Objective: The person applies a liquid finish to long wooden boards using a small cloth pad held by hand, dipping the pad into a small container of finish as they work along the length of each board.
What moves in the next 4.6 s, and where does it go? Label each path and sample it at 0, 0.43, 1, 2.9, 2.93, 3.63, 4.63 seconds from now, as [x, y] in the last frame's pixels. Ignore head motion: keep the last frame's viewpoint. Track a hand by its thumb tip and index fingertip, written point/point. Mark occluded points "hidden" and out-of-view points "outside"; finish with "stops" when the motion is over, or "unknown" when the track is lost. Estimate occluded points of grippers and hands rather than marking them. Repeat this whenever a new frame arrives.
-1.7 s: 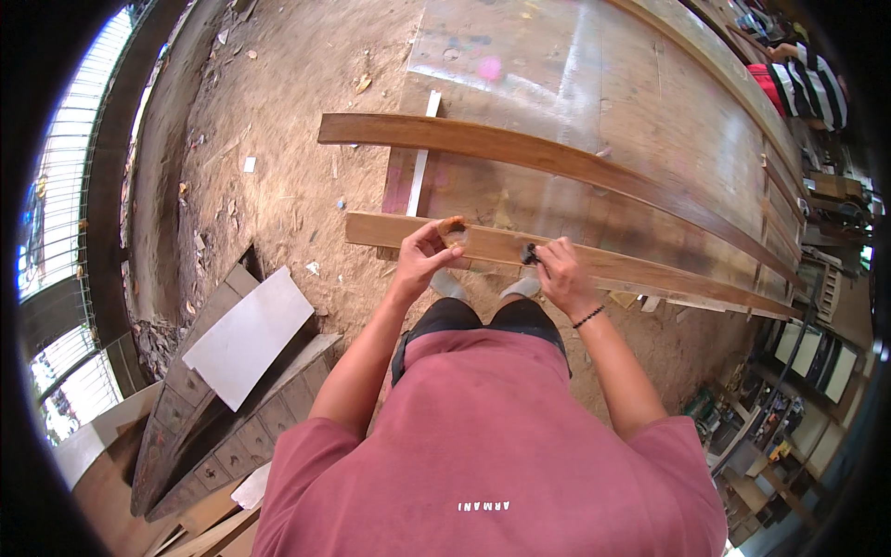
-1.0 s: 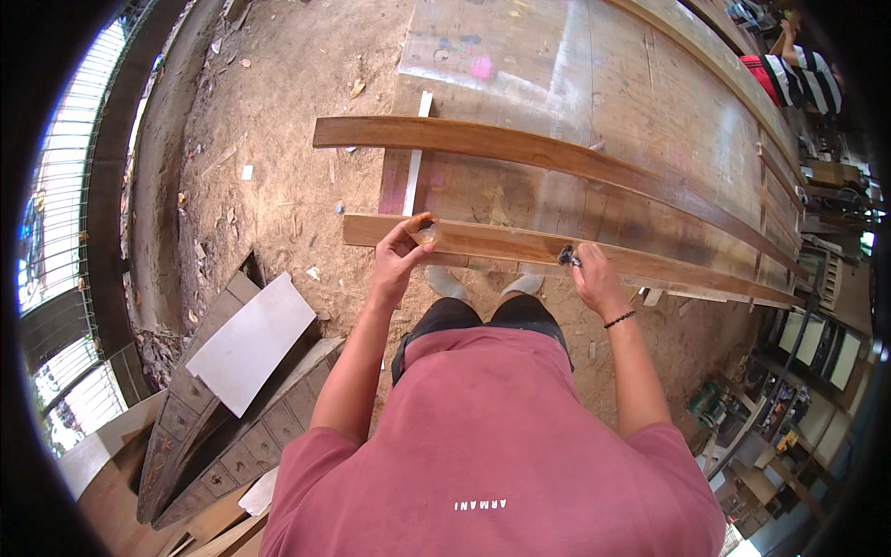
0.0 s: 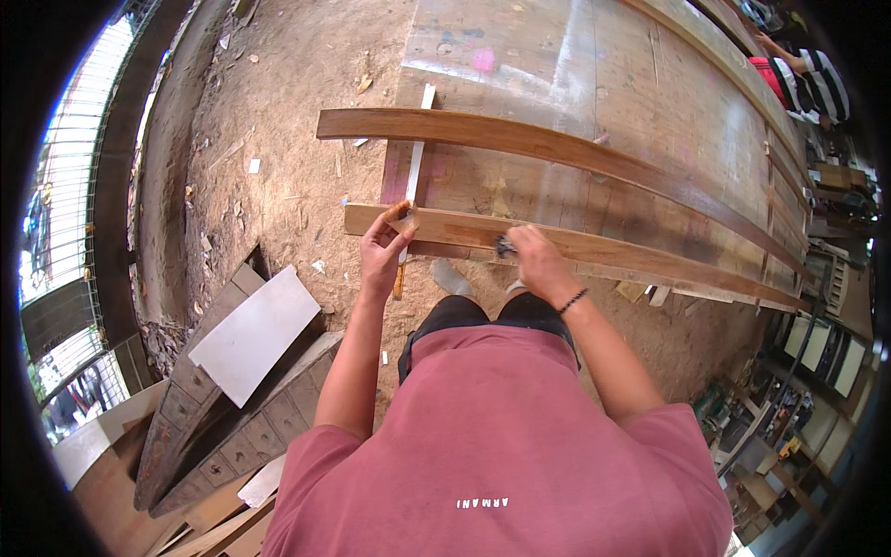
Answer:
small clear plastic cup with amber stains: [404, 219] [383, 223] [338, 250] [341, 248] [339, 249] [337, 270] [372, 274]
small dark cloth pad: [505, 246] [558, 255] [420, 237] [505, 237] [493, 234] [346, 216] [533, 240]
left hand: [411, 230]/[404, 204] [393, 235]/[383, 210] [348, 255]/[336, 239] [339, 255]/[341, 234] [339, 255]/[341, 235] [335, 277]/[333, 259] [370, 287]/[363, 263]
right hand: [518, 251]/[515, 242] [570, 263]/[570, 254] [437, 240]/[430, 232] [512, 243]/[515, 236] [503, 239]/[505, 232] [357, 223]/[363, 211] [553, 225]/[545, 229]

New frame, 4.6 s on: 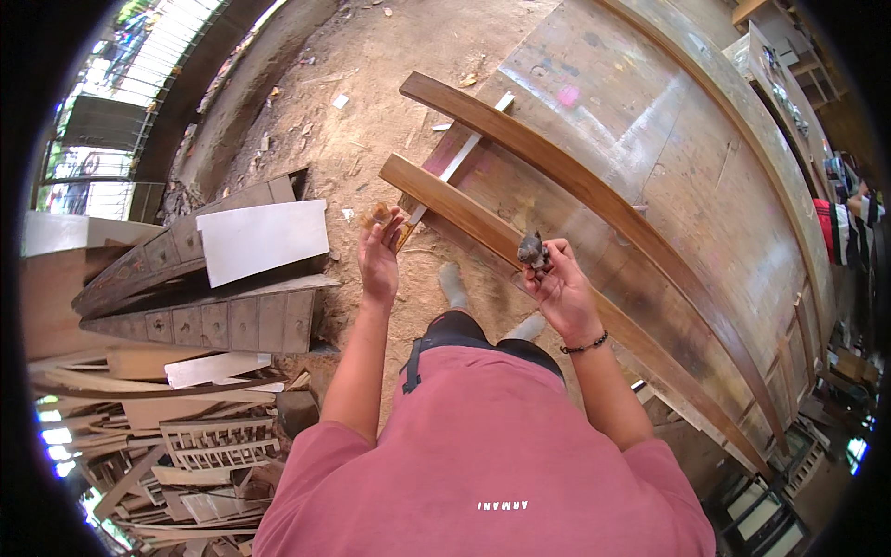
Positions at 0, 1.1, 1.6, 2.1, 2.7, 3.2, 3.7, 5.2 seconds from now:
small clear plastic cup with amber stains: [383, 220] [525, 302] [503, 300] [459, 287] [463, 284] [450, 289] [449, 286] [471, 287]
small dark cloth pad: [532, 252] [641, 341] [604, 303] [520, 257] [609, 313] [561, 283] [602, 296] [599, 301]
left hand: [375, 228]/[381, 208] [522, 308]/[524, 287] [500, 306]/[502, 284] [458, 294]/[460, 272] [461, 291]/[463, 272] [450, 297]/[451, 276] [447, 295]/[449, 273] [469, 293]/[471, 270]
right hand: [556, 247]/[548, 248] [642, 353]/[653, 343] [609, 311]/[612, 304] [534, 256]/[524, 247] [613, 322]/[617, 316] [565, 285]/[566, 282] [603, 302]/[607, 292] [603, 310]/[613, 301]

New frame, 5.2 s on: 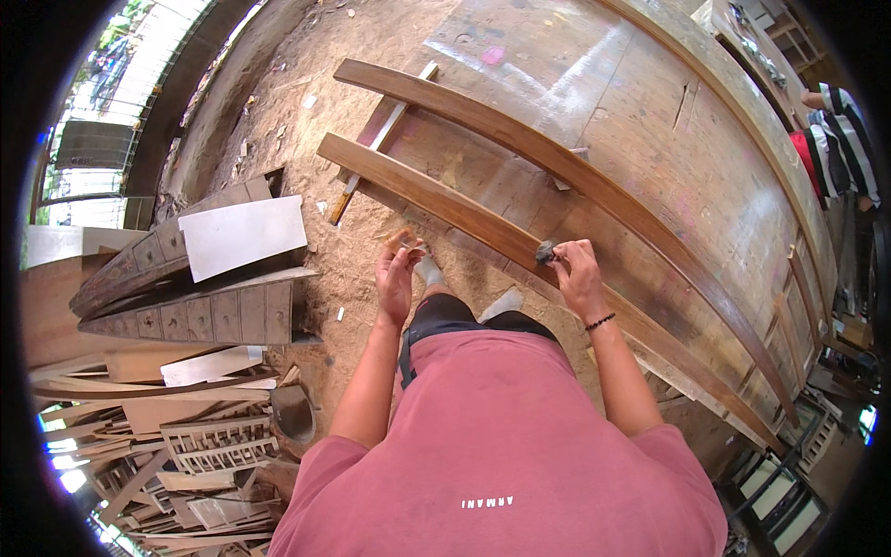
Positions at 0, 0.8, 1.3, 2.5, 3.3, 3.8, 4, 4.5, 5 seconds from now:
small clear plastic cup with amber stains: [404, 246] [350, 220] [328, 192] [302, 175] [311, 183] [321, 180] [320, 181] [316, 179] [328, 175]
small dark cloth pad: [546, 253] [439, 184] [356, 153] hidden [442, 191] [458, 209] [427, 194] [444, 199] [476, 219]
left hand: [401, 251]/[405, 231] [345, 226]/[352, 209] [327, 197]/[334, 183] [299, 180]/[306, 165] [304, 187]/[314, 173] [314, 184]/[324, 171] [312, 187]/[322, 172] [311, 184]/[320, 170] [321, 180]/[332, 165]
right hand: [552, 263]/[561, 252] [449, 188]/[450, 181] [365, 148]/[361, 145] [348, 157]/[346, 154] [445, 199]/[442, 188] [458, 218]/[465, 207] [427, 201]/[432, 193] [444, 203]/[449, 194] [475, 219]/[484, 210]

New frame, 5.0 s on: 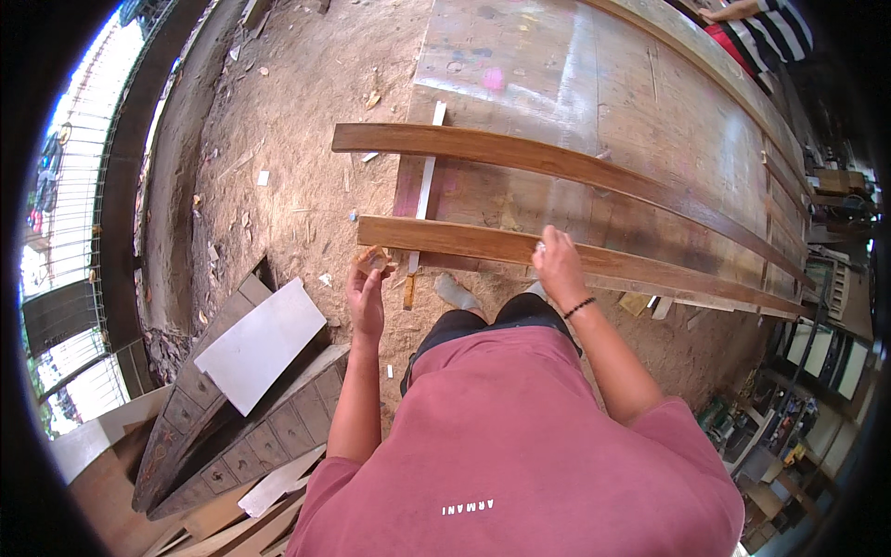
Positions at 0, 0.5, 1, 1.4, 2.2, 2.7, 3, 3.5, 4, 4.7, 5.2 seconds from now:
small clear plastic cup with amber stains: [374, 262] [413, 255] [501, 260] [550, 270] [551, 280] [547, 281] [521, 285] [466, 274] [375, 269] [351, 256] [352, 253]
small dark cloth pad: [540, 249] [607, 262] [628, 261] [584, 272] [637, 271] [629, 278] [632, 267] [563, 236] [454, 230] [385, 239] [432, 246]
left hand: [372, 271]/[371, 248] [414, 264]/[413, 242] [505, 275]/[502, 250] [556, 285]/[549, 258] [556, 291]/[545, 266] [554, 291]/[542, 265] [530, 297]/[515, 270] [480, 287]/[466, 259] [384, 278]/[373, 258] [350, 261]/[351, 244] [351, 259]/[352, 243]
right hand: [538, 249]/[544, 239] [599, 260]/[607, 254] [624, 262]/[631, 257] [584, 274]/[587, 263] [638, 273]/[641, 263] [635, 284]/[639, 275] [641, 275]/[638, 263] [579, 234]/[564, 232] [464, 237]/[465, 225] [404, 251]/[396, 251] [450, 257]/[439, 255]

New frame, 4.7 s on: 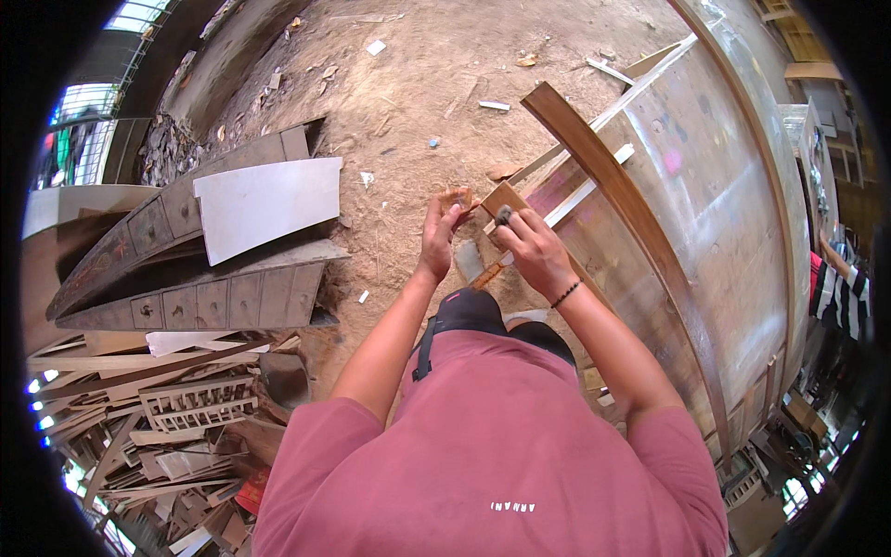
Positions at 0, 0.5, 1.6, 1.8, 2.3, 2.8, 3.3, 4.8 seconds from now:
small clear plastic cup with amber stains: [455, 202] [456, 199] [455, 196] [450, 196] [453, 192] [452, 192] [449, 184] [596, 421]
small dark cloth pad: [504, 216] [540, 255] [488, 188] [551, 221] [577, 262] [596, 297] hidden [611, 447]
left hand: [454, 207]/[461, 189] [454, 205]/[462, 189] [447, 197]/[460, 186] [446, 198]/[458, 187] [451, 193]/[462, 184] [445, 192]/[456, 182] [437, 182]/[448, 173] [587, 433]/[605, 419]
right hand: [512, 240]/[507, 235] [546, 276]/[541, 269] [496, 204]/[491, 196] [554, 235]/[561, 234] [510, 211]/[501, 200] [596, 309]/[601, 307] [493, 195]/[489, 185] [610, 450]/[611, 445]

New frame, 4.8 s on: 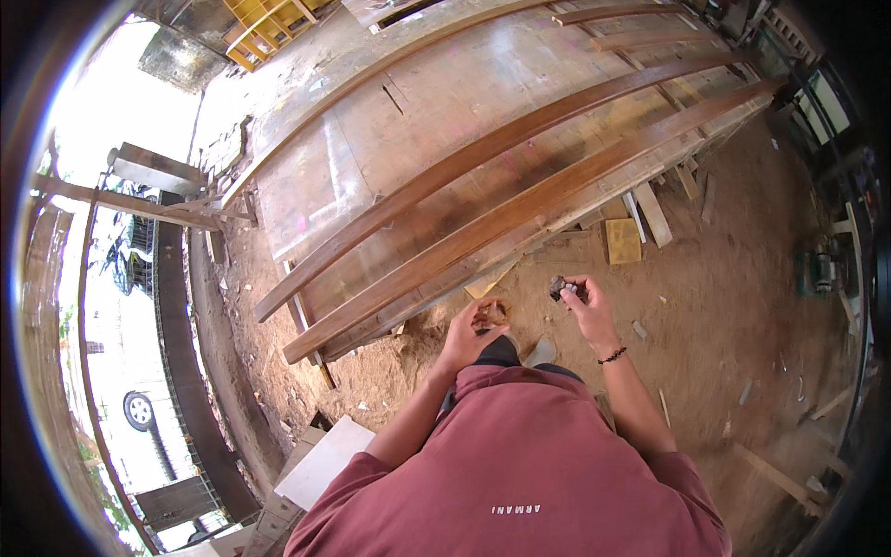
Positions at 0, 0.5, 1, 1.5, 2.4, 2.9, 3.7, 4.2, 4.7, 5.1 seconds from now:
small clear plastic cup with amber stains: [489, 316] [503, 270] [440, 232] [470, 228] [469, 231] [458, 240] [460, 262] [448, 253] [449, 247] [439, 252]
small dark cloth pad: [564, 288] [562, 271] [545, 233] [538, 205] [536, 186] [526, 192] [507, 205] [506, 209] [510, 211] [502, 212]
left hand: [504, 329]/[498, 301] [506, 287]/[502, 254] [452, 244]/[445, 221] [474, 241]/[465, 217] [476, 241]/[462, 220] [468, 249]/[452, 229] [469, 272]/[454, 251] [454, 263]/[438, 242] [456, 253]/[441, 233] [444, 264]/[427, 245]
right hand: [563, 292]/[564, 286] [564, 274]/[565, 267] [550, 235]/[551, 229] [544, 207]/[544, 204] [543, 186]/[540, 182] [533, 190]/[531, 186] [513, 204]/[511, 200] [512, 207]/[510, 203] [516, 209]/[513, 205] [510, 215]/[504, 207]

